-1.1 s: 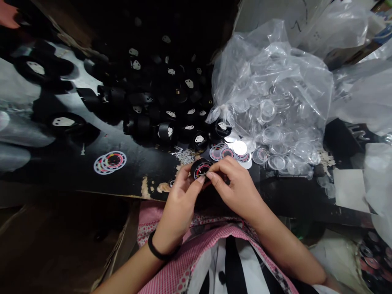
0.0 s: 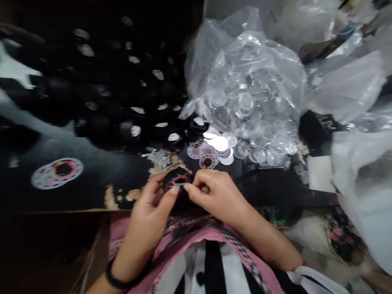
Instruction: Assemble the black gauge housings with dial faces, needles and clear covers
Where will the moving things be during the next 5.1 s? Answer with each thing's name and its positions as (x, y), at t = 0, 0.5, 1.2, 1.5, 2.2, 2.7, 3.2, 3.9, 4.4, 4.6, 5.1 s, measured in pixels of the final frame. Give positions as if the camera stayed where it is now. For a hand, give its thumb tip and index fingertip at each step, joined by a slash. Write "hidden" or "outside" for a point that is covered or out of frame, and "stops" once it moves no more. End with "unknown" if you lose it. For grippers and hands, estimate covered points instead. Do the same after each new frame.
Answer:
black gauge housing with dial: (178, 180) (206, 179) (204, 179) (207, 178) (205, 177) (201, 173) (202, 172) (191, 181) hidden hidden hidden
black gauge housing: (199, 123) (199, 123) (199, 123) (199, 123) (199, 123) (199, 123) (199, 123) (199, 123) (200, 123) (207, 123) (181, 177)
white gauge needle: (180, 185) (206, 179) (206, 179) (207, 178) (205, 178) (203, 175) (201, 172) hidden hidden hidden hidden
thin metal tool: hidden (257, 170) (245, 169) (238, 169) hidden hidden hidden hidden hidden hidden hidden
clear round cover: hidden hidden hidden hidden hidden hidden (254, 145) (193, 186) hidden hidden hidden
left hand: (176, 180)/(172, 174) (198, 175)/(208, 176) (203, 177)/(207, 175) (200, 176)/(206, 175) (204, 173)/(207, 168) (199, 171)/(202, 165) (195, 167)/(201, 167) (196, 181)/(196, 168) unknown
right hand: (194, 183)/(205, 195) (268, 163)/(266, 162) unknown

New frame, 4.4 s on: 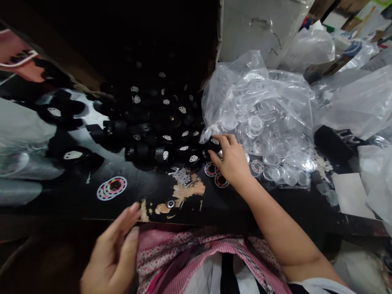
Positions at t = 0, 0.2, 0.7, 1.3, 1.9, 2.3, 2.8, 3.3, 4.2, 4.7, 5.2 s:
black gauge housing: (214, 145) (220, 146) (198, 194) (205, 191) (198, 203) (165, 202) (174, 192) (193, 190) (203, 194) (224, 198) (221, 197)
round printed dial face: (221, 180) (221, 180) (222, 180) (208, 190) (198, 204) (166, 202) (174, 192) (194, 190) (203, 194) (224, 198) (221, 197)
white gauge needle: hidden hidden hidden hidden hidden hidden (195, 193) (196, 193) (202, 194) (224, 198) (222, 197)
thin metal tool: hidden hidden hidden hidden hidden hidden hidden hidden (284, 186) (233, 200) (261, 191)
right hand: (212, 150)/(213, 136) (219, 152)/(217, 144) (220, 183)/(221, 169) (213, 183)/(212, 184) (201, 196)/(204, 192) (185, 185)/(188, 185) (195, 193)/(199, 193) (201, 192)/(202, 197) (282, 183)/(278, 184) (244, 196)/(240, 205) (223, 210)/(224, 224)

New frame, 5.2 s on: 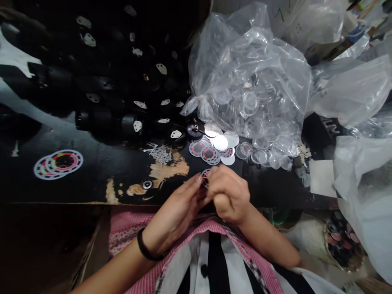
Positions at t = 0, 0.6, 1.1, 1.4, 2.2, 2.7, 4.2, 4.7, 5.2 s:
black gauge housing: (206, 178) (204, 176) (195, 171) (197, 173) (200, 167) (200, 163) (189, 164) (188, 167) (178, 175)
round printed dial face: (206, 178) (204, 176) (199, 174) (197, 173) (200, 167) (200, 163) (189, 164) (188, 167) (178, 175)
white gauge needle: (207, 178) (204, 176) hidden hidden (200, 166) (200, 163) (188, 164) (188, 166) (178, 174)
thin metal tool: (249, 173) (270, 167) (279, 169) hidden hidden hidden hidden hidden hidden
clear round cover: hidden hidden hidden hidden (204, 152) (205, 150) (211, 161) (210, 164) (206, 174)
clear round cover: hidden hidden hidden hidden (212, 153) (215, 152) (225, 143) (225, 144) (226, 154)
left hand: (204, 176)/(209, 176) (196, 171)/(204, 171) (196, 172)/(198, 161) (193, 172)/(198, 168) (187, 162)/(199, 162) (191, 160)/(200, 155) (171, 156)/(189, 157) (171, 158)/(187, 159) (167, 163)/(183, 163)
right hand: (209, 191)/(209, 205) (287, 166)/(279, 165) (202, 171)/(203, 175) (202, 171)/(201, 174) (221, 149)/(215, 143) (223, 151)/(214, 141) (237, 137)/(231, 132) (237, 136)/(230, 132) (234, 141)/(226, 141)

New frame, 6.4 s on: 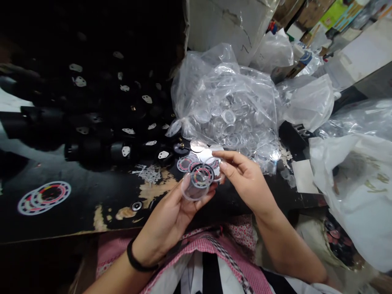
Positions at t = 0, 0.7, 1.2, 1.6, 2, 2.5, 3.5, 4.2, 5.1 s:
black gauge housing: (202, 176) (200, 180) (185, 201) (186, 196) (187, 192) (191, 192) (44, 274) hidden hidden
black gauge housing: (121, 151) (121, 151) (121, 151) (121, 151) (121, 151) (121, 151) (121, 151) (98, 154) (178, 182)
round printed dial face: (202, 176) (200, 180) (185, 203) hidden hidden hidden hidden hidden hidden
round printed dial face: hidden hidden hidden hidden hidden hidden hidden (196, 168) (179, 181)
clear round cover: (196, 186) (200, 181) (186, 205) (187, 200) (188, 196) (192, 197) hidden hidden hidden
clear round cover: (214, 168) (216, 166) (208, 192) (246, 148) hidden hidden hidden hidden hidden
left hand: (192, 171)/(206, 170) (200, 177)/(204, 170) (192, 199)/(193, 188) unknown
right hand: (220, 163)/(212, 155) (222, 161)/(217, 152) (202, 195)/(208, 191) (252, 145)/(250, 143) (197, 171)/(198, 184) (197, 166)/(196, 183) (169, 179)/(162, 183) (198, 174)/(200, 158) (182, 174)/(183, 175)

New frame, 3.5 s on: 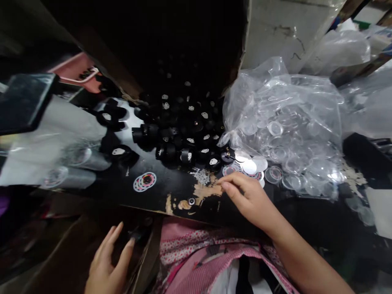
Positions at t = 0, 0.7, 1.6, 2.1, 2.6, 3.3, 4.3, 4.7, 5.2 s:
black gauge housing: (186, 156) (177, 158) (227, 189) (229, 194) (225, 198) (181, 190) (193, 185) (212, 186) (211, 190)
round printed dial face: hidden (240, 177) (229, 188) (231, 196) (225, 199) (181, 190) (193, 185) (213, 187) (213, 191)
white gauge needle: hidden hidden hidden hidden hidden hidden (212, 186) (214, 190) (216, 194)
left hand: (133, 236)/(127, 220) (177, 159)/(174, 150) (222, 189)/(227, 180) (226, 194)/(230, 182) (229, 199)/(229, 187) (183, 189)/(186, 185) (192, 186)/(198, 182) (213, 190)/(212, 178) (216, 194)/(211, 185)
right hand: (223, 185)/(216, 187) (241, 183)/(243, 168) (231, 182)/(232, 183) (230, 189)/(236, 191) (229, 193)/(235, 189) (211, 179)/(213, 181) (214, 186)/(217, 187) (218, 190)/(219, 195) (219, 192)/(223, 199)

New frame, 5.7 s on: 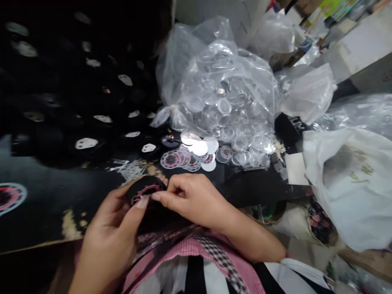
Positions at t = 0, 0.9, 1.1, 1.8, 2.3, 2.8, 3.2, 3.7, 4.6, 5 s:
black gauge housing: (146, 192) (192, 191) (194, 184) (192, 182) (180, 182) (171, 190) (165, 196) (171, 184) (136, 218) (94, 208)
round printed dial face: (147, 194) (186, 185) (194, 184) (192, 182) (183, 187) (173, 192) (165, 196) (171, 184) (125, 199) (94, 208)
white gauge needle: (149, 196) (187, 186) (194, 184) (192, 182) (183, 187) (173, 192) (165, 197) (171, 184) (124, 199) (92, 209)
thin metal tool: hidden hidden (203, 186) (259, 169) (264, 172) stops
clear round cover: hidden hidden hidden (228, 153) (228, 153) (228, 153) (228, 153) (228, 156) (134, 221) (87, 210)
left hand: (147, 190)/(144, 181) (190, 184)/(195, 184) (190, 184)/(196, 182) (183, 178)/(191, 177) (182, 183)/(184, 172) unknown
right hand: (156, 196)/(176, 203) (202, 187)/(194, 204) (203, 205)/(202, 224) (274, 166)/(268, 166) (186, 181)/(188, 183) (211, 187)/(211, 172) (203, 192)/(203, 173) (224, 157)/(221, 149) (120, 191)/(139, 201) (100, 200)/(132, 188)

